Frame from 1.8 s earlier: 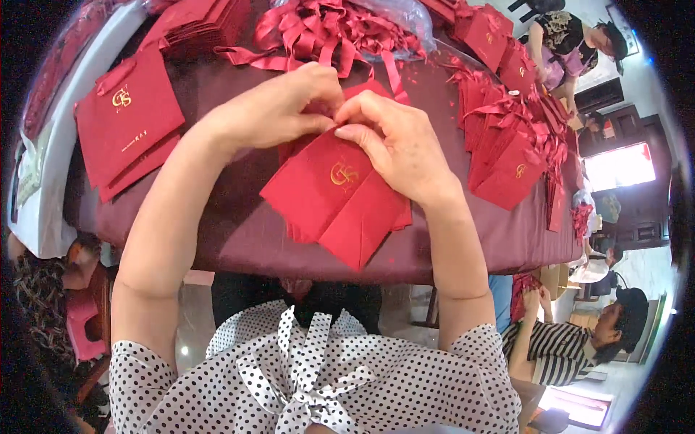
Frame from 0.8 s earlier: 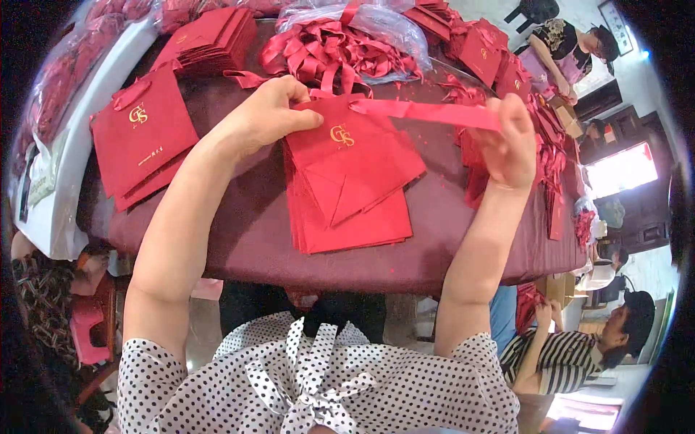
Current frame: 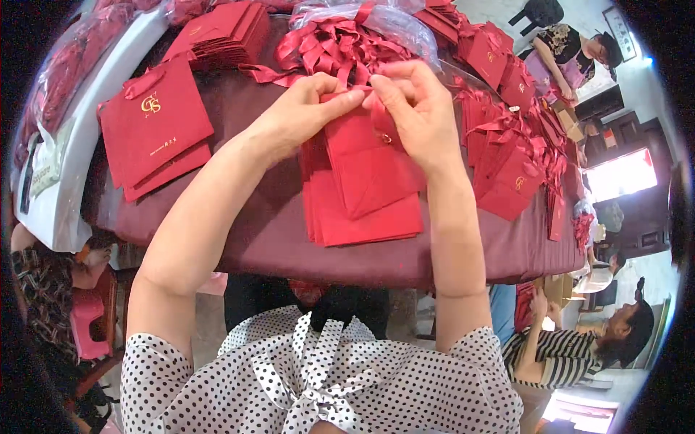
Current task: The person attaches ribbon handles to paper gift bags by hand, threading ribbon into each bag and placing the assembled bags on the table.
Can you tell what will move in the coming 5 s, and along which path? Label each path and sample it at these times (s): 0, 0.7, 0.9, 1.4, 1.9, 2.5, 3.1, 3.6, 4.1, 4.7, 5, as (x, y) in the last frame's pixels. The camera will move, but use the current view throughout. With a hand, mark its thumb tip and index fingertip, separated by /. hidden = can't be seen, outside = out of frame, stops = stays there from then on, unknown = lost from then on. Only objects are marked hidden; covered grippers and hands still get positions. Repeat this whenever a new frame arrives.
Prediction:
red paper gift bag with gold logo: (375, 155) (372, 159) (371, 162) (368, 172) (365, 156) (366, 160) (379, 153) (364, 142) (375, 149) (413, 152) (364, 177)
red satin ribbon: (380, 112) (404, 141) (404, 148) (368, 108) (368, 104) (371, 112) (410, 217) (365, 188) (326, 190) (288, 192) (272, 194)
left hand: (363, 96)/(352, 103) (354, 87)/(368, 94) (354, 88)/(367, 97) (359, 99)/(357, 107) (350, 101)/(350, 112) (333, 110)/(320, 101) (307, 43)/(328, 49) (336, 75)/(350, 74) (349, 139)/(342, 132) (372, 102)/(352, 102) (358, 130)/(340, 116)
right hand: (377, 81)/(376, 80) (387, 101)/(378, 92) (380, 108)/(375, 101) (365, 125)/(367, 119) (359, 135)/(373, 119) (397, 161)/(403, 149) (390, 188)/(424, 148) (391, 183)/(396, 135) (401, 159)/(404, 140) (467, 97)/(458, 85) (396, 106)/(385, 101)

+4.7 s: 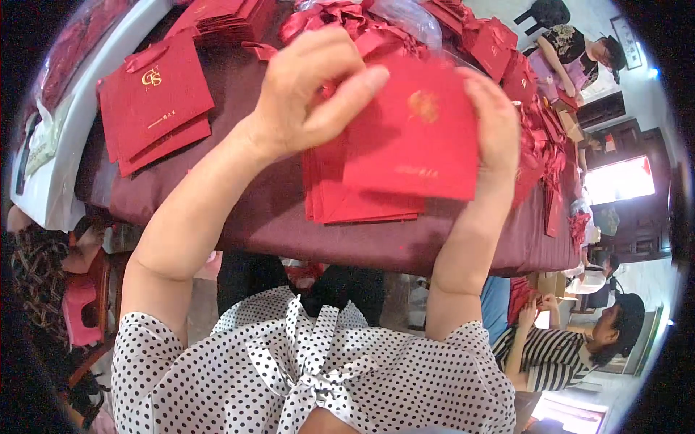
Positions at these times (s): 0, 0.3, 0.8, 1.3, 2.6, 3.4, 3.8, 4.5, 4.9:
red paper gift bag with gold logo: (415, 130) (364, 155) (356, 158) (350, 159) (357, 165) (350, 163) (352, 162) (350, 160) (345, 155)
red satin ribbon: (286, 168) (270, 170) (265, 162) (258, 157) hidden (259, 168) (260, 162) (257, 155) (256, 151)
red satin ribbon: hidden hidden (366, 71) (396, 113) (401, 82) (405, 79) (413, 82) (399, 78) (392, 96)
left hand: (376, 75)/(356, 75) (359, 108)/(341, 93) (349, 110)/(341, 109) (346, 108)/(348, 102) (347, 105)/(351, 97) (348, 99)/(348, 96) (347, 99)/(349, 98) (348, 91)/(347, 91) (347, 93)/(342, 97)
right hand: (470, 80)/(461, 69) (399, 86)/(388, 82) (379, 78)/(379, 73) (397, 98)/(394, 94) (369, 110)/(375, 104) (363, 98)/(373, 95) (362, 96)/(374, 94) (366, 93)/(373, 90) (377, 99)/(378, 92)

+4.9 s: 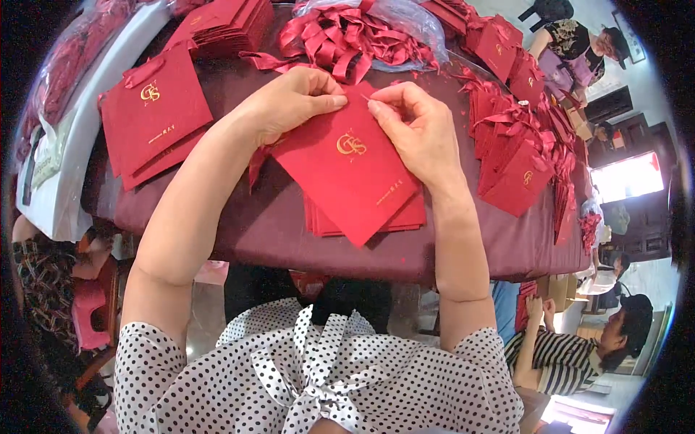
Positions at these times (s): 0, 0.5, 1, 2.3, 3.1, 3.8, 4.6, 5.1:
red paper gift bag with gold logo: (347, 165) (351, 173) (358, 169) (346, 144) (361, 136) (371, 148) (366, 155) (370, 157)
red satin ribbon: (393, 103) (409, 92) (412, 92) (407, 101) (410, 101) (392, 118) (387, 108) (381, 101)
left hand: (347, 101)/(343, 105) (345, 103)/(339, 99) (352, 102)/(348, 97) (323, 100)/(307, 81) (332, 89)/(328, 69) (350, 71)/(354, 87) (355, 81)/(344, 90) (359, 89)/(342, 93)
right hand: (377, 107)/(378, 99) (362, 125)/(371, 117) (367, 109)/(373, 99) (411, 119)/(422, 82) (430, 80)/(426, 72) (381, 98)/(382, 94) (371, 108)/(377, 109) (368, 111)/(374, 113)

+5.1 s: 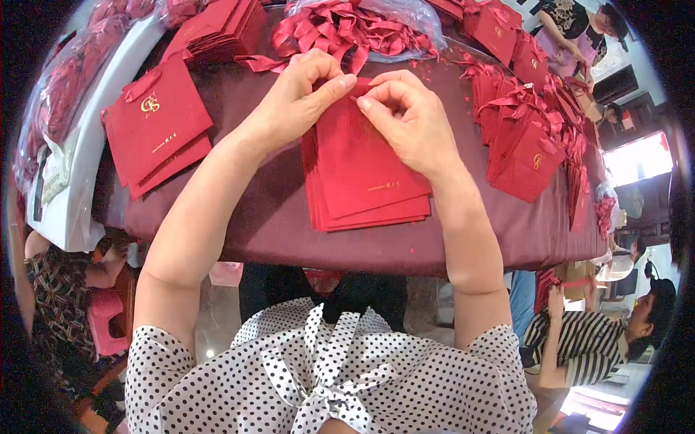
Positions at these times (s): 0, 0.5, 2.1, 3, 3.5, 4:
red paper gift bag with gold logo: (369, 150) (367, 158) (392, 147) (180, 126) (183, 130) (183, 130)
red paper gift bag with gold logo: hidden hidden hidden (375, 116) (395, 116) (392, 136)
red satin ribbon: hidden hidden (334, 140) (126, 98) stops
red satin ribbon: (375, 92) (352, 92) (351, 76) (166, 78) (165, 92) (165, 92)
left hand: (352, 82)/(335, 88) (342, 80)/(335, 97) (301, 34)/(306, 38) (179, 117)/(161, 85) (375, 139)/(382, 114) (372, 163)/(365, 146)
right hand: (363, 104)/(370, 105) (346, 120)/(362, 110) (411, 118)/(416, 109) (386, 113)/(393, 101) (398, 75)/(392, 65) (425, 106)/(429, 102)

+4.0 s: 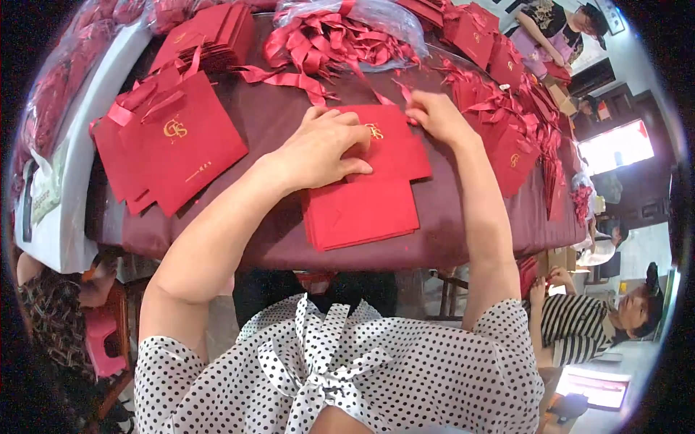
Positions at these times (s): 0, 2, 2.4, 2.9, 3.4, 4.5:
red paper gift bag with gold logo: (382, 143) (351, 122) (346, 127) (349, 130) (348, 131) (353, 141)
red satin ribbon: (406, 95) (390, 62) (377, 66) (372, 75) (382, 82) (359, 70)
left hand: (366, 170)/(359, 154) (345, 68)/(340, 64) (345, 73)/(343, 64) (345, 72)/(346, 66) (341, 65)/(345, 71) (348, 76)/(352, 70)
right hand: (410, 113)/(414, 109) (389, 63)/(388, 57) (373, 68)/(378, 66) (366, 79)/(372, 75) (369, 81)/(374, 77) (361, 86)/(368, 75)

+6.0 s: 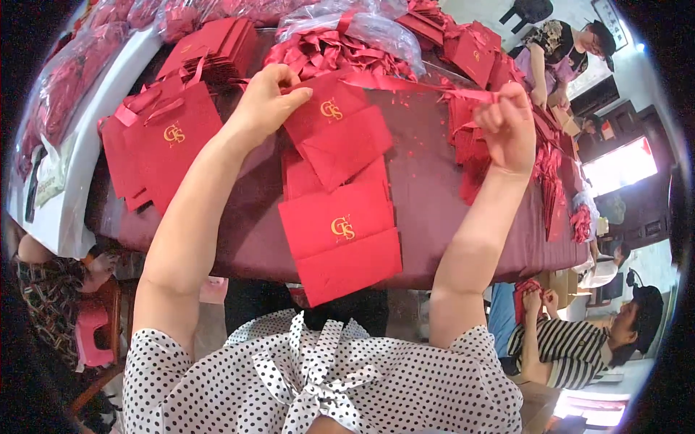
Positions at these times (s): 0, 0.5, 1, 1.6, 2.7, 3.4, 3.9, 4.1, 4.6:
red paper gift bag with gold logo: (335, 128) (323, 118) (330, 100) (363, 149) (360, 161) (351, 165) (360, 163) (360, 163) (351, 167)
red paper gift bag with gold logo: (342, 241) (342, 241) (338, 196) (331, 206) hidden hidden hidden hidden hidden
red satin ribbon: (413, 87) (363, 81) (325, 118) (409, 137) (367, 109) (391, 94) (378, 97) (367, 124) (350, 120)
left hand: (307, 92)/(294, 91) (312, 75)/(303, 90) (309, 47)/(303, 59) (336, 85)/(329, 104) (336, 113)/(337, 114) (341, 115)/(335, 117) stops
right hand: (500, 102)/(499, 92) (333, 125)/(330, 116) (309, 175)/(309, 167) (474, 97)/(476, 67) (357, 123)/(364, 121) (352, 129)/(359, 124) (359, 121)/(368, 119) (356, 124)/(364, 121) (350, 129)/(358, 125)

